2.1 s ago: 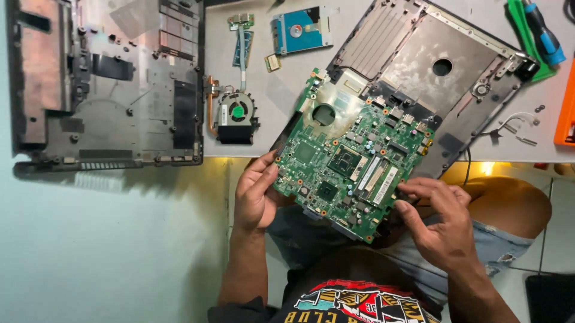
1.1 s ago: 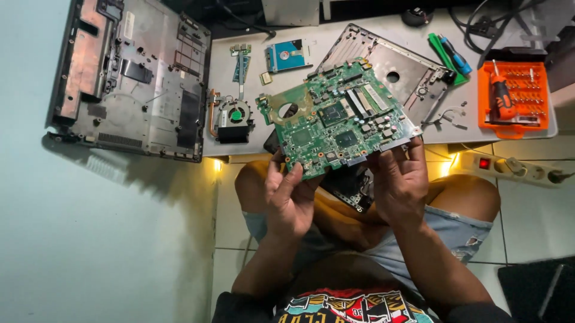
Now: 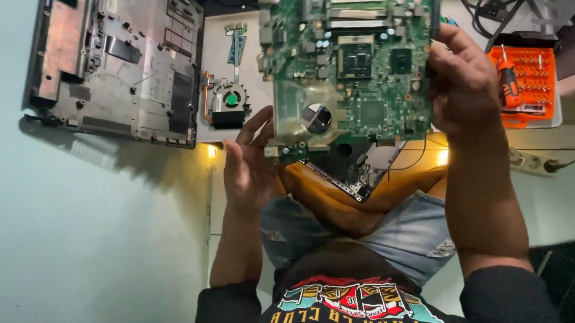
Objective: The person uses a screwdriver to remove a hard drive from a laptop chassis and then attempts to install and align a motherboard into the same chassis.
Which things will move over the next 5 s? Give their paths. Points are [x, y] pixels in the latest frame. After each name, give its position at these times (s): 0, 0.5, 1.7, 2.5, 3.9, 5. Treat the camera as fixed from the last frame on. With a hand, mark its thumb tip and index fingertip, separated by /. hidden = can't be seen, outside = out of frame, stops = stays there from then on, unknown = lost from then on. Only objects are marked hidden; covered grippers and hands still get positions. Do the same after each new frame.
green laptop motherboard: [349, 76] [290, 126] [311, 131] [311, 125] [323, 111] [319, 112]
thin black wire with connector: hidden [362, 167] [358, 158] [358, 161] [367, 157] [356, 156]
left hand: [237, 143]/[273, 114] [274, 179]/[274, 167] [321, 176]/[312, 168] [298, 162]/[293, 156] [313, 150]/[303, 164] [305, 149]/[296, 166]
right hand: [431, 54]/[419, 33] [370, 134]/[365, 117] [363, 152]/[359, 152] [365, 150]/[361, 152] [369, 148]/[365, 148] [360, 145]/[356, 136]

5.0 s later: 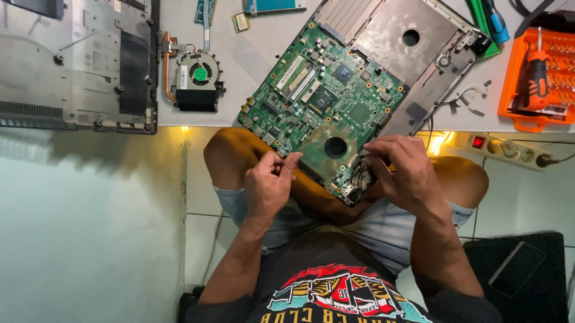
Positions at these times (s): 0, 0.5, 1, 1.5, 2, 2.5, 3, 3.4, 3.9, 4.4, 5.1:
green laptop motherboard: [322, 109] [330, 112] [331, 110] [329, 109] [329, 106] [333, 116] [333, 117] [331, 119] [328, 117] stops
left hand: [302, 155]/[290, 172] [298, 158]/[289, 167] [301, 158]/[290, 167] [303, 158]/[289, 164] [300, 166]/[283, 162] [298, 176]/[278, 163] [297, 172]/[278, 163] [292, 172]/[273, 160] [293, 171]/[276, 160] [293, 182]/[275, 168] [294, 181]/[278, 167]
right hand: [368, 156]/[365, 147] [349, 203]/[354, 191] [349, 204]/[355, 192] [344, 199]/[350, 184] [338, 195]/[344, 188] [336, 204]/[344, 195] [339, 207]/[347, 199] [343, 211]/[350, 201] [337, 207]/[346, 198] [331, 202]/[341, 192] [336, 200]/[347, 192]

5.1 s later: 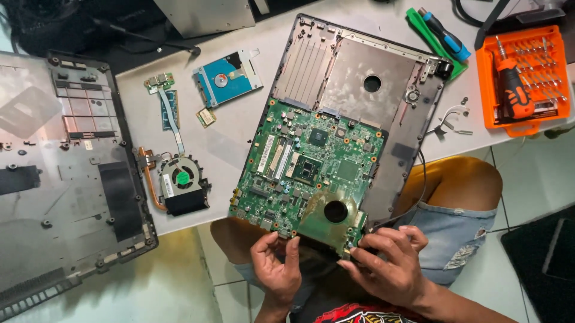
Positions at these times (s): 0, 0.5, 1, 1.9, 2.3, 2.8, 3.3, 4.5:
green laptop motherboard: [308, 177] [307, 176] [296, 185] [335, 205] [320, 178] [323, 184] [267, 246] [273, 272]
orange and black screwdriver: [511, 83] [511, 83] [511, 83] [511, 83] [511, 83] [511, 83] [533, 101] [426, 297]
left hand: [297, 244]/[277, 235] [284, 238]/[274, 224] [272, 249]/[276, 238] [294, 243]/[321, 221] [310, 241]/[312, 208] [310, 236]/[326, 229] outside/[229, 294] outside
right hand: [343, 260]/[351, 252] [344, 262]/[351, 255] [356, 278]/[369, 263] [420, 241]/[427, 237] [463, 189]/[465, 177] [526, 114]/[555, 102] [550, 140]/[565, 126] outside/[385, 315]

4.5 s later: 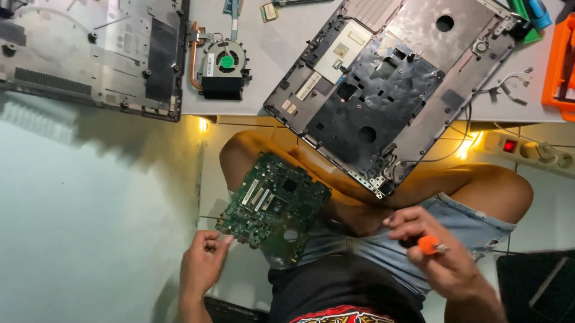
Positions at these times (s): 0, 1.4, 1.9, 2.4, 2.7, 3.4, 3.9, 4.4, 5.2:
orange and black screwdriver: [429, 245] [349, 221] [353, 215] [353, 216] [361, 219] [353, 224] [358, 225] stops
left hand: [230, 241]/[221, 240] [356, 213]/[359, 158] [371, 212]/[374, 156] [373, 218]/[374, 165] [377, 207]/[374, 161] [364, 208]/[363, 172] [365, 211]/[363, 177] [362, 211]/[361, 177] [367, 220]/[364, 182]
right hand: [410, 250]/[389, 237] [358, 192]/[384, 148] [367, 202]/[386, 148] [385, 182]/[395, 138] [417, 73]/[426, 70] [380, 152]/[384, 140] [388, 168]/[383, 161] [390, 169]/[388, 159] [389, 173]/[383, 153]

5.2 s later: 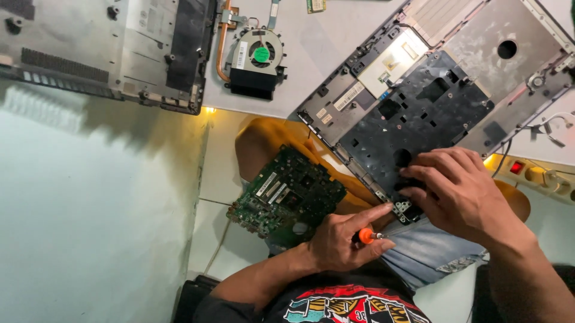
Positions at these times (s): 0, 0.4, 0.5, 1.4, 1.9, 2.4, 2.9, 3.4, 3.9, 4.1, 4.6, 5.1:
orange and black screwdriver: [367, 236] [388, 255] [392, 258] [374, 249] [382, 253] [389, 252] [381, 242] [391, 241] [390, 250] [388, 248] [353, 239] [334, 234]
gray and black display cable: [542, 128] [542, 128] [542, 128] [542, 128] [543, 125] [526, 127] [543, 128] [525, 106] stops
thin black wire with connector: [415, 186] [415, 186] [415, 186] [415, 186] [415, 186] [415, 186] [415, 186] [415, 186] [415, 186] [415, 186] [403, 186] hidden
left hand: [386, 245]/[387, 204] [389, 260]/[409, 224] [403, 269]/[411, 220] [392, 261]/[396, 231] [400, 267]/[405, 235] [405, 267]/[410, 236] [398, 258]/[401, 227] [405, 255]/[408, 225] [406, 261]/[414, 236] [401, 256]/[411, 231] [369, 245]/[371, 220] [351, 241]/[350, 215]
right hand: [410, 193]/[409, 172] [408, 270]/[425, 264] [416, 268]/[430, 259] outside [545, 134]/[549, 129] [540, 128]/[552, 129] [551, 134]/[569, 110] [445, 252]/[452, 248] [424, 251]/[425, 249] [418, 251]/[418, 246] [410, 185]/[406, 172] [414, 190]/[406, 176]

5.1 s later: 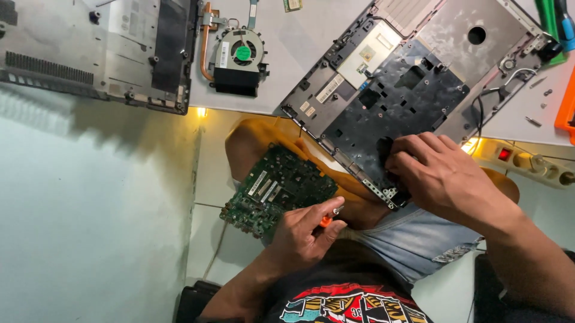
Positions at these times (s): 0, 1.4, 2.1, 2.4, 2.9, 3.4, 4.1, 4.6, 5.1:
green laptop motherboard: [278, 195] [278, 195] [271, 197] [270, 198] [239, 223] [289, 169] [383, 98] [387, 99] [381, 99]
orange and black screwdriver: [326, 220] [302, 46] [284, 57] stops
thin black wire with connector: hidden hidden [398, 162] [398, 168] [400, 175] [403, 174] hidden hidden hidden
left hand: [342, 225]/[340, 199] [308, 48]/[300, 37] [244, 220]/[241, 215] [245, 225]/[244, 229] [199, 259]/[192, 226] [236, 227]/[220, 195] [335, 121]/[327, 112] [336, 120]/[327, 115] [333, 138]/[313, 157]
right hand: [402, 175]/[394, 161] [401, 170]/[400, 160] [412, 162]/[413, 148] [455, 170]/[472, 167] [414, 163]/[410, 161] [418, 175]/[415, 173] [433, 179]/[425, 176] [434, 178]/[427, 177] [427, 177]/[423, 177]

